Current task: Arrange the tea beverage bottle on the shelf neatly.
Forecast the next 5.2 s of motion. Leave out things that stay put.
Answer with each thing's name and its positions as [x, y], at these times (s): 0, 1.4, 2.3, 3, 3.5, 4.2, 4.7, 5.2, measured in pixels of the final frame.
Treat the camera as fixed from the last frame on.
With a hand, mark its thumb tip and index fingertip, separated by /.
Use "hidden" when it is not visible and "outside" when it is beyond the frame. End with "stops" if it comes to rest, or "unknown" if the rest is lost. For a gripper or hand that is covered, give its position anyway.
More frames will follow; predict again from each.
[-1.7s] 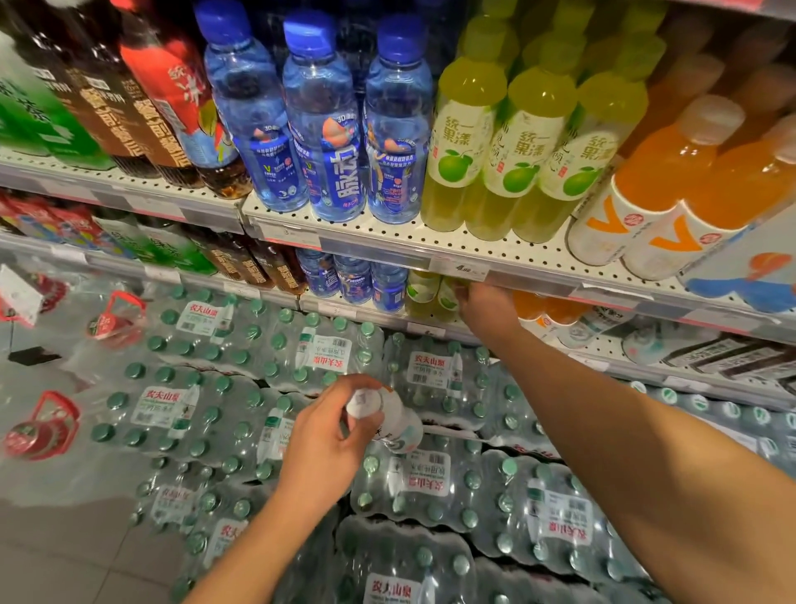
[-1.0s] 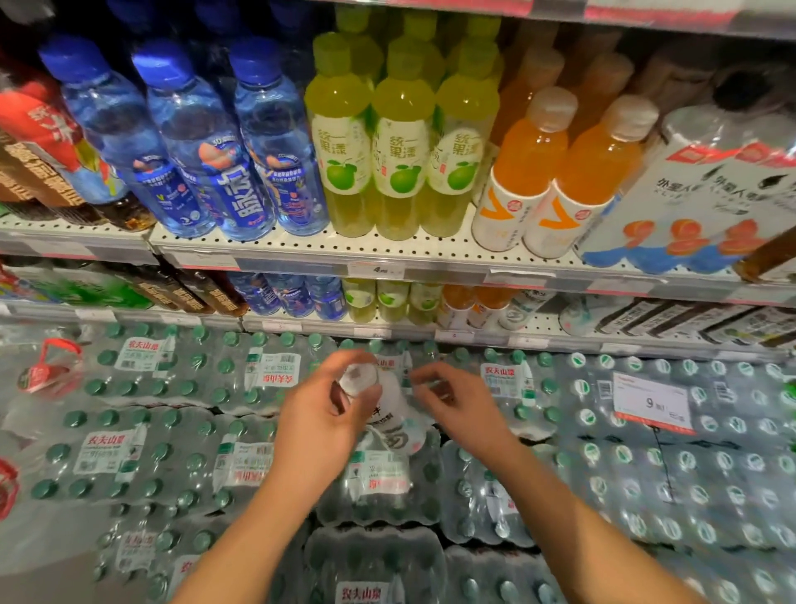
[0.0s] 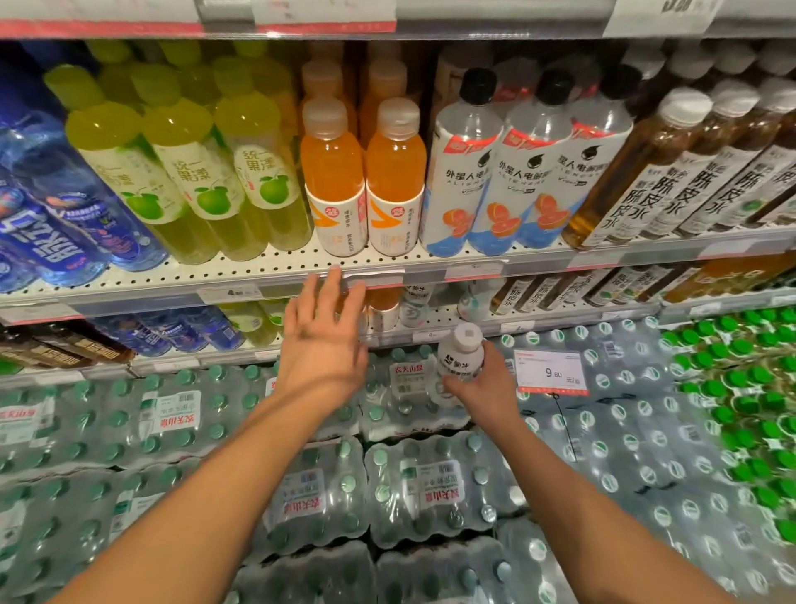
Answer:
white-label clear drink bottle: [458, 361] [450, 304] [446, 304] [457, 303] stops
left hand: [365, 346]/[357, 282] [357, 347]/[350, 280] [361, 349]/[350, 279] [368, 337]/[357, 285] [424, 389]/[393, 357] outside unknown
right hand: [446, 384]/[464, 354] [448, 326]/[470, 295] [447, 294]/[459, 297] [478, 359]/[477, 321] [535, 401]/[524, 363] outside unknown

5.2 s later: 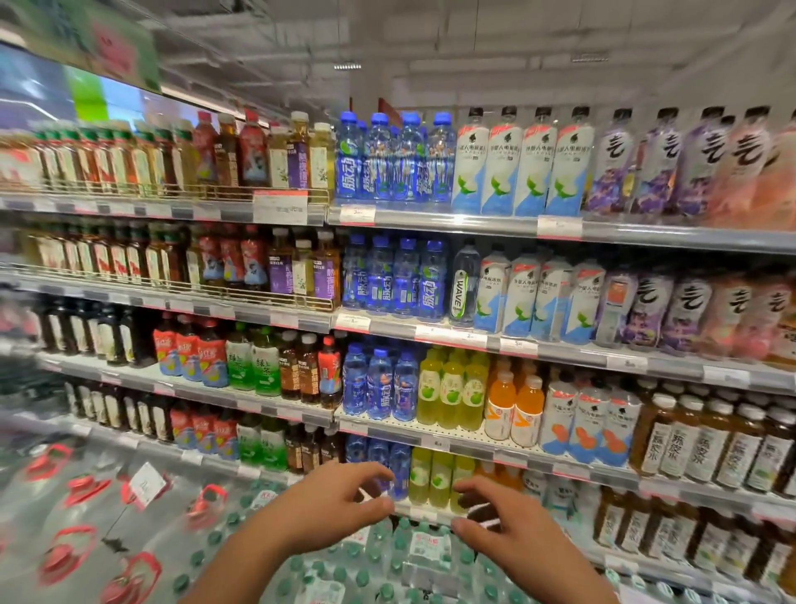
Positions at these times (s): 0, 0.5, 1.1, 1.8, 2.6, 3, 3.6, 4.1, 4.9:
purple-label tea bottle: [298, 158] [298, 158] [298, 158] [298, 158] [298, 158] [310, 163] [282, 157] [253, 142] [237, 241]
yellow tea bottle with white label: [303, 271] [303, 271] [303, 271] [303, 271] [301, 287] [294, 277] [295, 281] [273, 265] [230, 277]
left hand: [399, 498]/[402, 474] [303, 423]/[318, 406] [254, 355]/[272, 345] [280, 283]/[289, 268] [299, 257]/[306, 249] [290, 251]/[299, 235] [279, 271]/[285, 263] [259, 252]/[260, 239] [211, 258]/[212, 245]
right hand: [450, 520]/[450, 487] [351, 439]/[357, 416] [282, 376]/[291, 359] [290, 257]/[292, 243] [290, 148]/[293, 137] [286, 135]/[300, 111] [264, 123]/[275, 105] [253, 111]/[262, 90] [260, 226]/[263, 210]

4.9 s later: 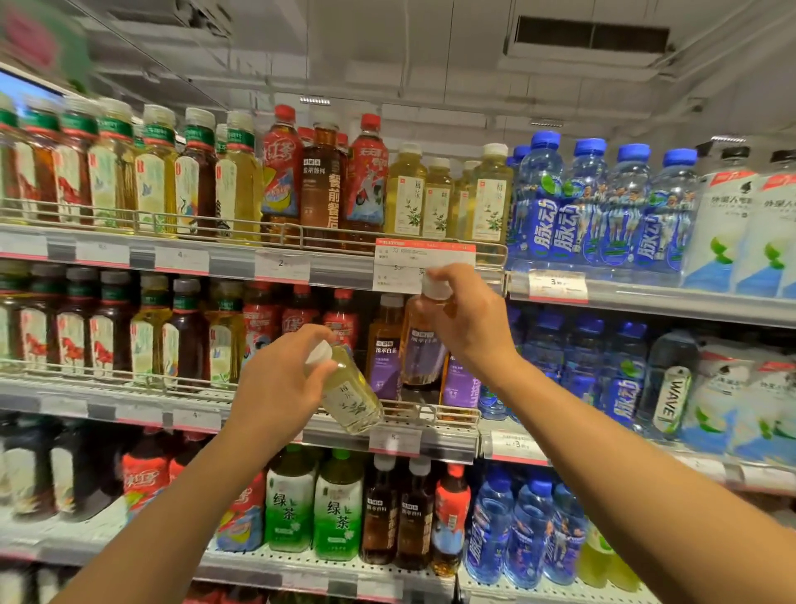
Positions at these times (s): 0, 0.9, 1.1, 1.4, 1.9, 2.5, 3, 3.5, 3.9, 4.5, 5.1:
purple-label tea bottle: [425, 342] [419, 361] [419, 361] [418, 362] [423, 341] stops
yellow tea bottle with white label: [346, 390] [340, 405] [342, 408] [337, 412] [337, 419] [349, 408] [427, 368] [467, 192] [450, 173] [442, 194] [447, 201]
left hand: [332, 362]/[333, 337] [327, 378]/[329, 353] [330, 381]/[333, 357] [326, 385]/[329, 359] [327, 387]/[331, 364] [345, 358]/[350, 339] [435, 298]/[434, 279] [412, 257]/[409, 238] [404, 264]/[407, 241] [410, 263]/[410, 240] [416, 252]/[411, 243]
right hand: [419, 303]/[433, 277] [424, 319]/[440, 315] [421, 322]/[432, 312] [419, 327]/[428, 304] [385, 306]/[394, 297] [396, 372]/[392, 346] [410, 353]/[420, 321] [449, 170]/[478, 138] [435, 151]/[460, 119] [430, 188]/[446, 118] [444, 187]/[454, 135]

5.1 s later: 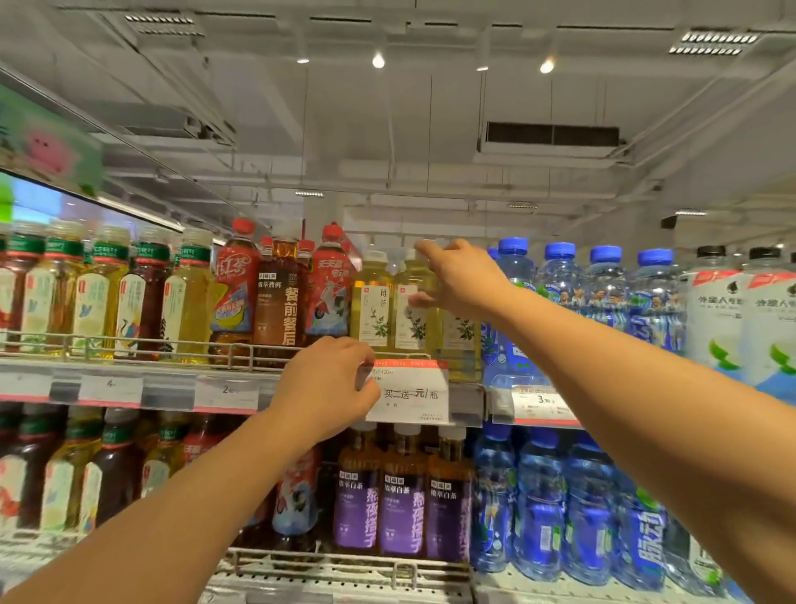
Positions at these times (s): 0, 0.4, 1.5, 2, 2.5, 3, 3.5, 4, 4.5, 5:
yellow tea bottle with white label: [459, 326] [456, 311] stops
left hand: [377, 377]/[375, 360] [379, 262]/[387, 255] [385, 263]/[390, 253] [384, 258]/[394, 253] [433, 258]/[432, 258] [421, 255]/[412, 256] [385, 262]/[393, 264] [384, 259]/[393, 259] [398, 263]/[402, 249] [411, 359]/[417, 332]
right hand: [410, 297]/[418, 244] [441, 268]/[452, 248] [445, 262]/[453, 265] [444, 262]/[452, 265] [445, 263]/[451, 266] [445, 262]/[451, 265] [444, 260]/[452, 264] [441, 263]/[459, 262] [439, 271]/[453, 250] [422, 378]/[428, 340]

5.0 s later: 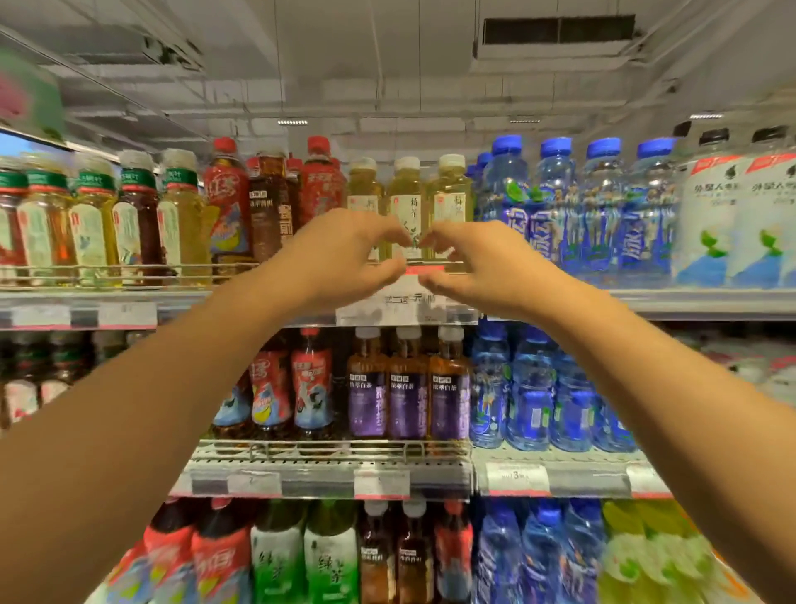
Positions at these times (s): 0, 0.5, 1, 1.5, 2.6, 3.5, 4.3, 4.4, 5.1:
red-label iced tea bottle: [454, 554] [454, 554] [454, 554] [454, 554] [452, 583] [476, 598] [367, 414] [357, 392] [327, 343]
left hand: [406, 258]/[411, 235] [424, 406]/[424, 378] [423, 544]/[424, 514] outside outside [416, 541]/[420, 503] [288, 279]/[296, 265] [276, 252]/[285, 235] [274, 161]/[273, 123]
right hand: [417, 276]/[422, 244] [449, 431]/[447, 398] [482, 562]/[480, 535] [457, 545]/[473, 501] [449, 559]/[455, 546] [463, 545]/[472, 531] [373, 345]/[375, 342] [365, 320]/[362, 311] [330, 263]/[341, 268]

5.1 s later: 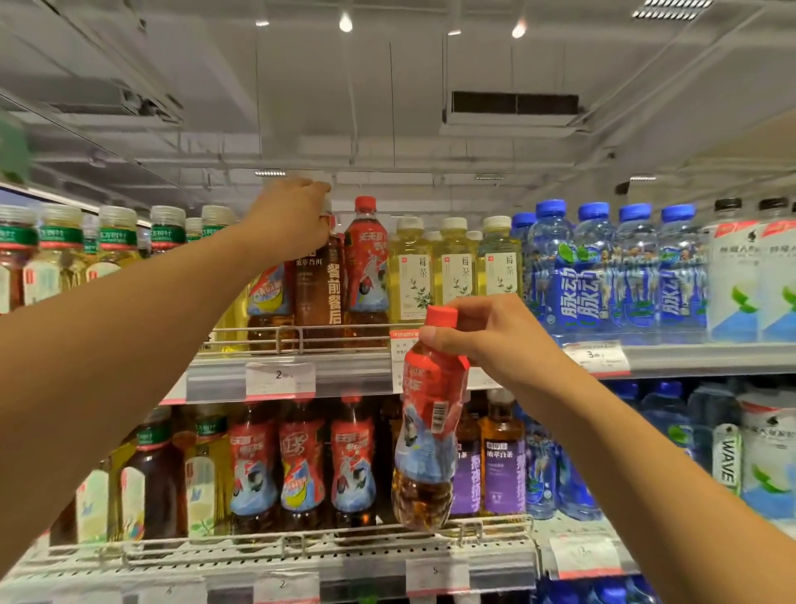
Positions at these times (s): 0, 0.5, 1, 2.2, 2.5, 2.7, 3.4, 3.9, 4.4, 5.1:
red-label iced tea bottle: [430, 420] [464, 429] [458, 437] [321, 217] [311, 243] [313, 265] stops
brown-label tea bottle: [318, 280] [318, 278] [317, 273] [217, 440] [218, 438] [221, 437] [218, 437] [216, 436] [227, 433] [401, 503]
left hand: [326, 219]/[324, 182] [332, 212]/[329, 194] [337, 217]/[322, 200] [256, 350]/[252, 342] [251, 346]/[250, 339] [249, 345]/[251, 337] [249, 344]/[251, 336] [247, 343]/[251, 337] [251, 339]/[251, 330] [425, 400]/[421, 396]
right hand: [420, 329]/[426, 333] [449, 340]/[450, 342] [439, 338]/[442, 337] [308, 117]/[335, 123] [294, 161]/[321, 165] [296, 194]/[324, 193] [330, 194]/[344, 175] [347, 202]/[368, 210] [346, 209]/[352, 188] [379, 481]/[394, 433]

